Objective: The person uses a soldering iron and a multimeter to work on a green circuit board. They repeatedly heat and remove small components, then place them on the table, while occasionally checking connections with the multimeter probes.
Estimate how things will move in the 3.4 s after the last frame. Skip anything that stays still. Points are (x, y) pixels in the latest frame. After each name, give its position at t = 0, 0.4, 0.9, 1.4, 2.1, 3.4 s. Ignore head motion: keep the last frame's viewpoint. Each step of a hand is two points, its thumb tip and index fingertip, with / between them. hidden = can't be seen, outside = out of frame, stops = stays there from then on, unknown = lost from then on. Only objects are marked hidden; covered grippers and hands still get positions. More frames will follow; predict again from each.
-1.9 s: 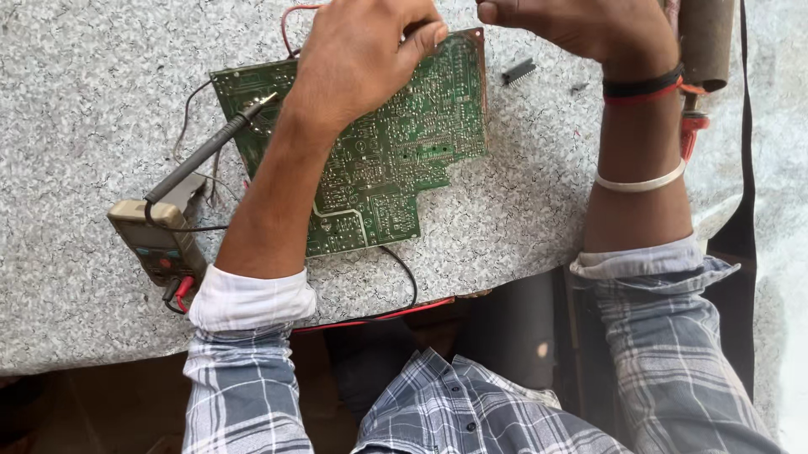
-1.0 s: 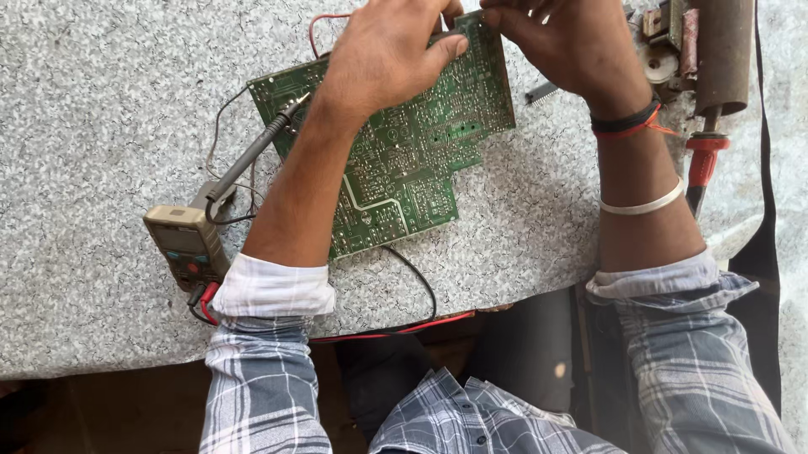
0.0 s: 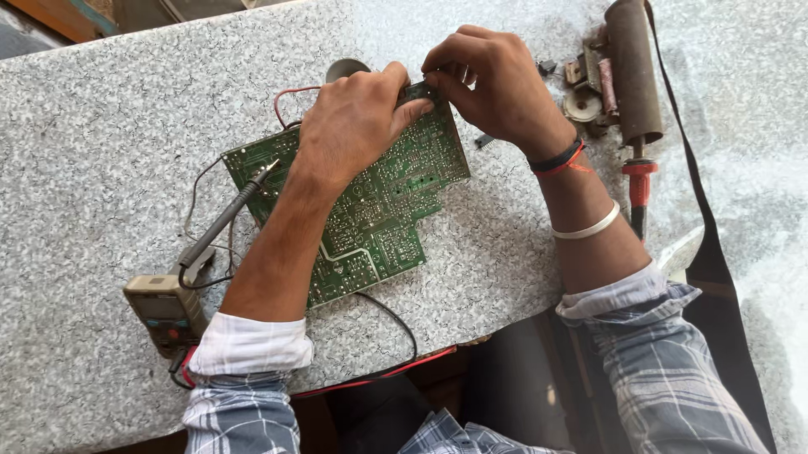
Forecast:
right hand: (427, 78)/(429, 69) (435, 76)/(438, 69) (438, 73)/(435, 68) (439, 63)/(442, 55) (434, 81)/(434, 73) (432, 85)/(431, 77)

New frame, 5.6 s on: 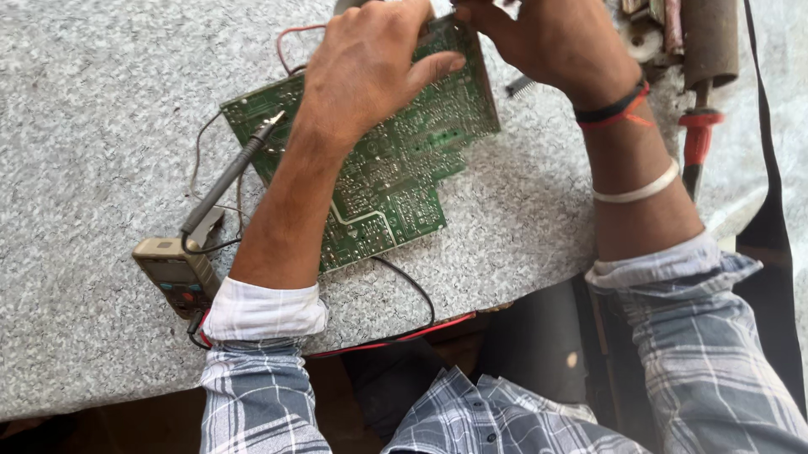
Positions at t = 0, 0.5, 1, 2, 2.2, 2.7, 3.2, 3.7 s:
green circuit board: (367, 144) (361, 145) (363, 144) (356, 145) (356, 146) (355, 145) (344, 144) (359, 145)
left hand: (460, 64)/(425, 26) (451, 67)/(420, 28) (451, 70)/(411, 35) (444, 75)/(405, 41) (445, 73)/(405, 41) (442, 73)/(402, 45) (431, 68)/(393, 37) (443, 68)/(405, 46)

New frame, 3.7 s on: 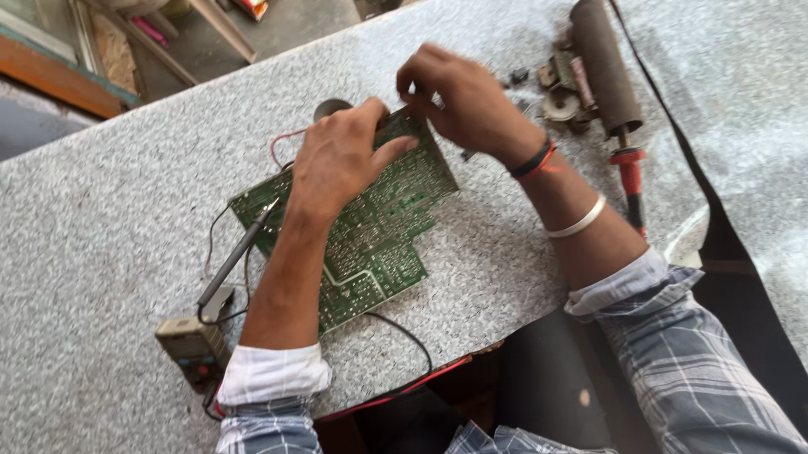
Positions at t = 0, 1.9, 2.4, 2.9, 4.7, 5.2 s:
left hand: (412, 145)/(379, 133) (427, 142)/(404, 112) (432, 139)/(396, 107) (429, 137)/(397, 97) (423, 138)/(386, 120) (421, 143)/(380, 126)

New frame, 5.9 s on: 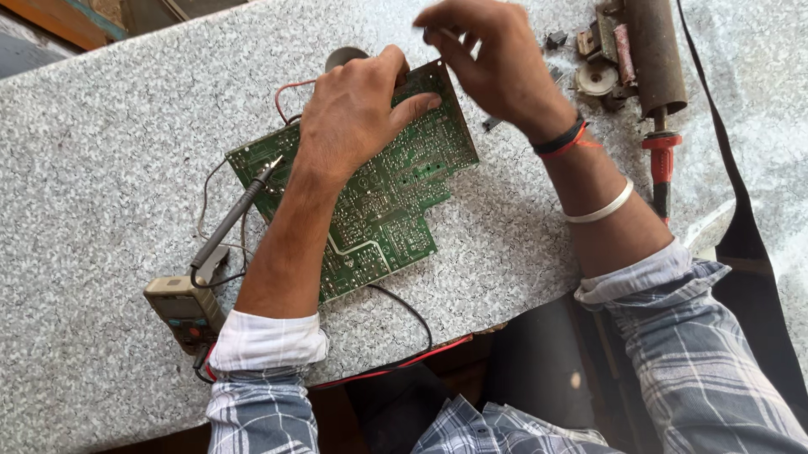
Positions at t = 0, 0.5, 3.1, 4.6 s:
left hand: (435, 105)/(395, 87) (438, 105)/(393, 89) (435, 102)/(379, 102) (439, 101)/(384, 98)
right hand: (434, 33)/(431, 26) (450, 57)/(450, 50) (435, 65)/(435, 57) unknown

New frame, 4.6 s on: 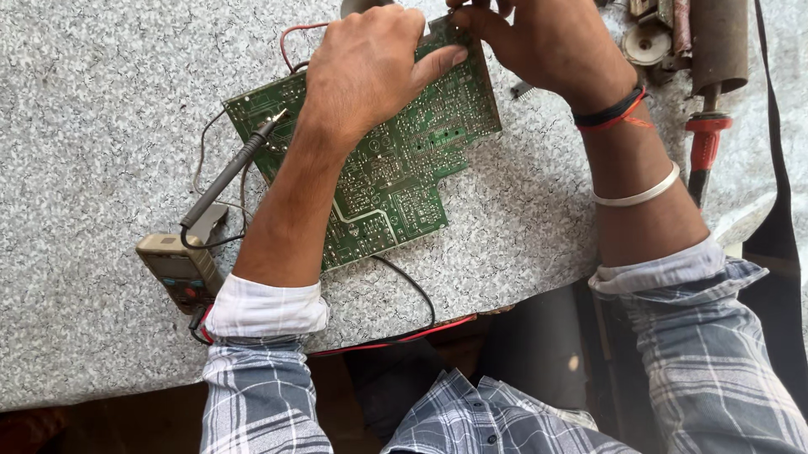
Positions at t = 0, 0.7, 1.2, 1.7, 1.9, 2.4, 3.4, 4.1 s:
green circuit board: (369, 141) (372, 140) (388, 144) (418, 110) (419, 110) (412, 117) (377, 138) (358, 126)
left hand: (462, 60)/(401, 52) (466, 59)/(417, 22) (472, 54)/(424, 31) (487, 34)/(446, 17) (489, 35)/(445, 18) (483, 37)/(440, 22) (462, 53)/(423, 42) (447, 50)/(411, 30)

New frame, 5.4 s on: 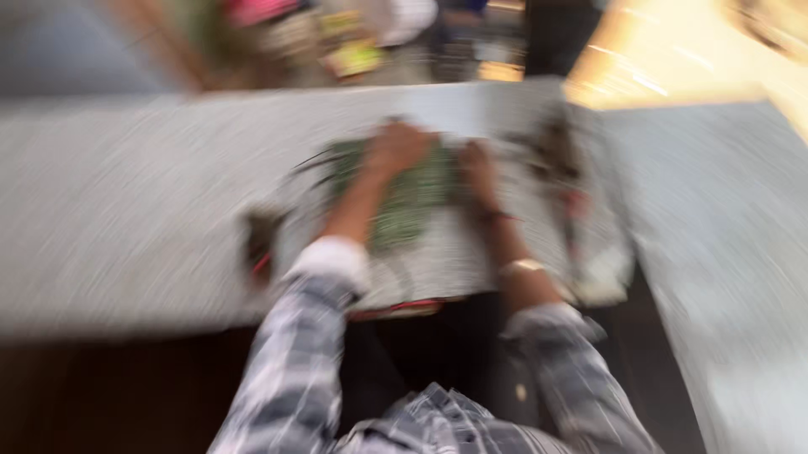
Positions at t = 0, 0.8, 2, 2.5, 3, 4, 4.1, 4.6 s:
green circuit board: (391, 192) (405, 159) (389, 182) (383, 180) (384, 180) (383, 184) (383, 182) (381, 176)
left hand: (449, 128)/(429, 135) (418, 118)/(398, 111) (405, 131)/(394, 134) (403, 132)/(384, 129) (406, 123)/(386, 122) stops
right hand: (446, 136)/(442, 118) (466, 128)/(466, 122) (454, 142)/(446, 123) (444, 135)/(444, 130) (445, 126)/(447, 119) (428, 162)/(427, 156) (426, 166)/(424, 157) (419, 173)/(418, 160)

